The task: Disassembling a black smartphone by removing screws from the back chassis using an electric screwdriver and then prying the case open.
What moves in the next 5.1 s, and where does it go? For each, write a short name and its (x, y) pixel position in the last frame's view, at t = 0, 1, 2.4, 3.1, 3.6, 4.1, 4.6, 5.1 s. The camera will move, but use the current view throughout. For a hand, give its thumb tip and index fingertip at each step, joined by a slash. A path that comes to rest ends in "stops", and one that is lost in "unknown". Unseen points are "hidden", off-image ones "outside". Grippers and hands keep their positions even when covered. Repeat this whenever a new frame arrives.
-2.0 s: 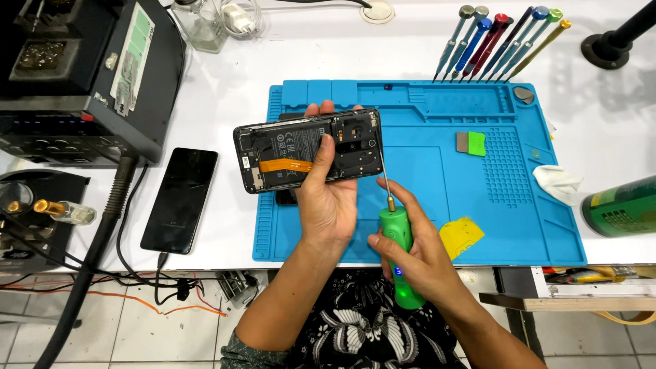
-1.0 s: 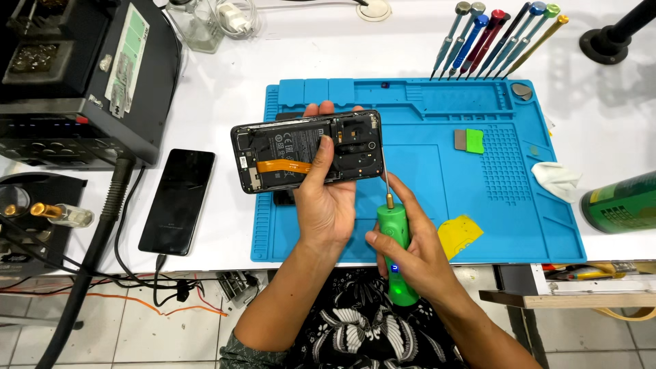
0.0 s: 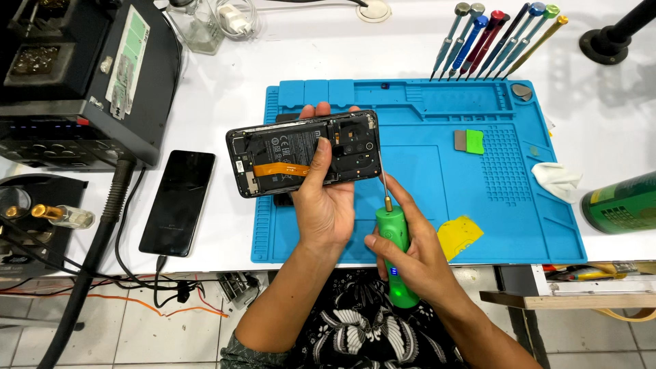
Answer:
opened black smartphone with orange flex cable: (303, 153) (304, 153) (307, 156) (314, 155) (325, 128) (314, 118) stops
green electric screwdriver: (394, 240) (393, 240) (396, 233) (400, 232) (431, 239) (408, 250) stops
left hand: (325, 141)/(306, 110) (325, 140)/(306, 109) (334, 143)/(314, 110) (340, 147)/(325, 112) (349, 141)/(329, 108) (334, 129)/(314, 102) (334, 133)/(313, 107) (333, 135)/(309, 109)
right hand: (368, 238)/(382, 175) (369, 240)/(383, 174) (372, 233)/(384, 171) (376, 230)/(388, 171) (405, 245)/(408, 177) (380, 253)/(388, 188) (380, 251)/(383, 192) (380, 251)/(383, 194)

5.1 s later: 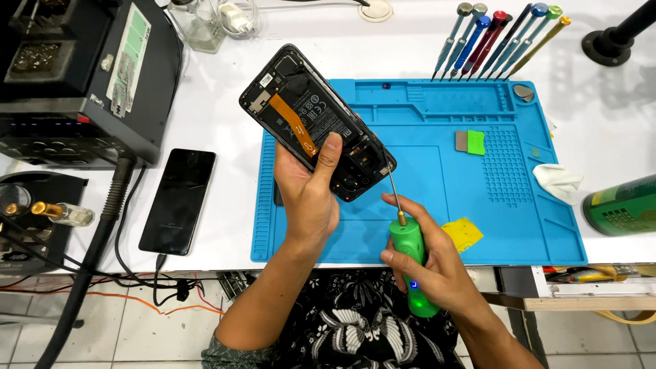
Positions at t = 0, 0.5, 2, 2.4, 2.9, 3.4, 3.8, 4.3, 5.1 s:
opened black smartphone with orange flex cable: (318, 122) (318, 123) (312, 123) (315, 125) (317, 126) (308, 124) (306, 125) (304, 124) (324, 133)

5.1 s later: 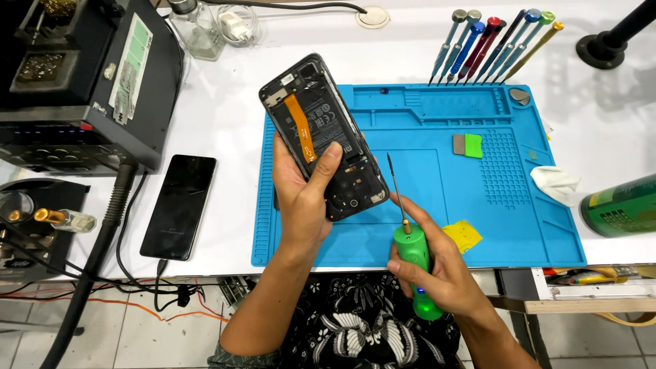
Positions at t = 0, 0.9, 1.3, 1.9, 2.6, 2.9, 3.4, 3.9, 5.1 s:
opened black smartphone with orange flex cable: (323, 136) (333, 136) (333, 135) (335, 136) (341, 140) (342, 140) (351, 146) stops
green electric screwdriver: (414, 255) (428, 257) stops
left hand: (335, 146)/(310, 115) (344, 142)/(313, 98) (346, 144)/(313, 100) (349, 147)/(318, 100) (352, 150)/(319, 103) (354, 152)/(323, 104) (362, 156)/(336, 106) (365, 159)/(340, 107) (363, 158)/(334, 108)
right hand: (387, 264)/(392, 193) (400, 271)/(388, 210) (399, 270)/(388, 210) (400, 269)/(388, 208) stops

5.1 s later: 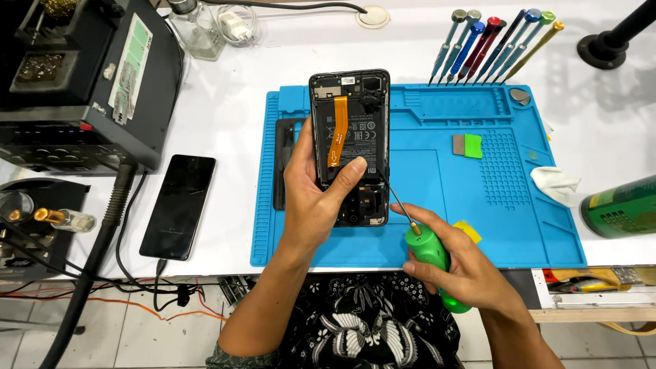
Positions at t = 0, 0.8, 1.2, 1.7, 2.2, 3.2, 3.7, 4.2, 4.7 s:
opened black smartphone with orange flex cable: (350, 147) (355, 150) (360, 152) (366, 156) (370, 159) (386, 201) (388, 196) (382, 205) (382, 205)
green electric screwdriver: (432, 254) (431, 252) (430, 252) (431, 251) (432, 249) (458, 244) (445, 252) (426, 264) (417, 264)
left hand: (363, 158)/(334, 107) (367, 161)/(339, 108) (370, 164)/(344, 110) (373, 167)/(349, 112) (377, 170)/(357, 114) (382, 206)/(388, 167) (391, 235)/(383, 173) (402, 188)/(400, 185) (377, 166)/(374, 176)
right hand: (402, 267)/(392, 206) (404, 265)/(395, 204) (403, 265)/(396, 202) (404, 263)/(398, 203) (406, 259)/(401, 199) (435, 242)/(426, 193) (424, 248)/(410, 218) (403, 264)/(392, 242) (389, 266)/(384, 244)

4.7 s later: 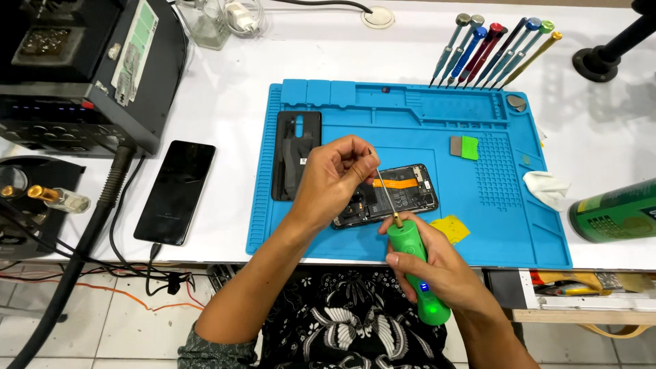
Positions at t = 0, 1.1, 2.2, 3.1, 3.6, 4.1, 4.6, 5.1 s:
opened black smartphone with orange flex cable: (384, 196) (384, 196) (384, 196) (384, 196) (378, 195) (382, 195) (384, 189) (401, 160)
green electric screwdriver: (412, 255) (419, 266) (471, 242) (509, 171) (521, 191) stops
left hand: (378, 158)/(374, 168) (341, 167)/(359, 163) (258, 147)/(253, 135) (358, 228)/(347, 174) (349, 228)/(352, 164) (349, 223)/(359, 158) (348, 212)/(367, 148) (317, 167)/(272, 139)
right hand: (384, 256)/(380, 236) (396, 261)/(392, 241) (456, 233)/(455, 197) (491, 162)/(530, 126) (387, 212)/(391, 162) (401, 164)/(404, 166) (402, 172)/(402, 181) (421, 158)/(415, 170)

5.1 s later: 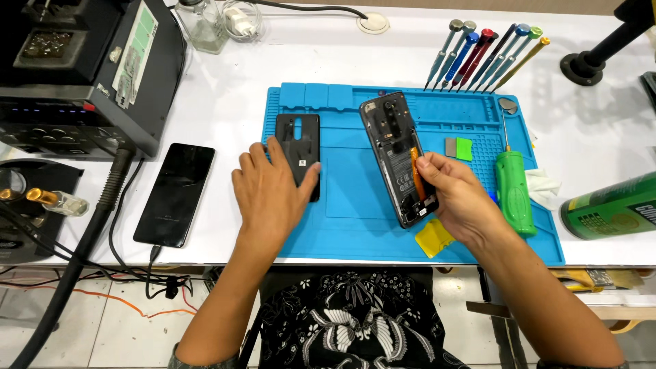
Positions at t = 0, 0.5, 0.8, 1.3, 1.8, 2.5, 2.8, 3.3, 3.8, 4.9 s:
opened black smartphone with orange flex cable: (399, 159) (420, 170) (411, 180) (364, 173) (352, 178) (347, 174) (348, 175) (340, 174) (319, 170) (401, 198)
black phone back cover: (299, 154) (330, 160) (349, 167) (330, 145) stops
silver precision screwdriver: (441, 55) (441, 55) (441, 55) (441, 55) (441, 55) (441, 54) (441, 52) (444, 132) (419, 159) (471, 138)
left hand: (316, 168)/(271, 140) (352, 189)/(307, 148) (374, 196)/(331, 152) (368, 172)/(358, 161) (348, 178)/(347, 162) (347, 177)/(358, 149) (346, 177)/(360, 149) (311, 153)/(359, 150) (300, 141)/(344, 148) (397, 197)/(378, 158)
right hand: (417, 157)/(412, 170) (434, 175)/(427, 178) (425, 186)/(418, 179) (386, 183)/(377, 177) (445, 79)/(456, 39) (427, 66)/(441, 51) (425, 60)/(435, 57) (436, 148)/(423, 132) (416, 162)/(417, 158) (480, 125)/(484, 136)

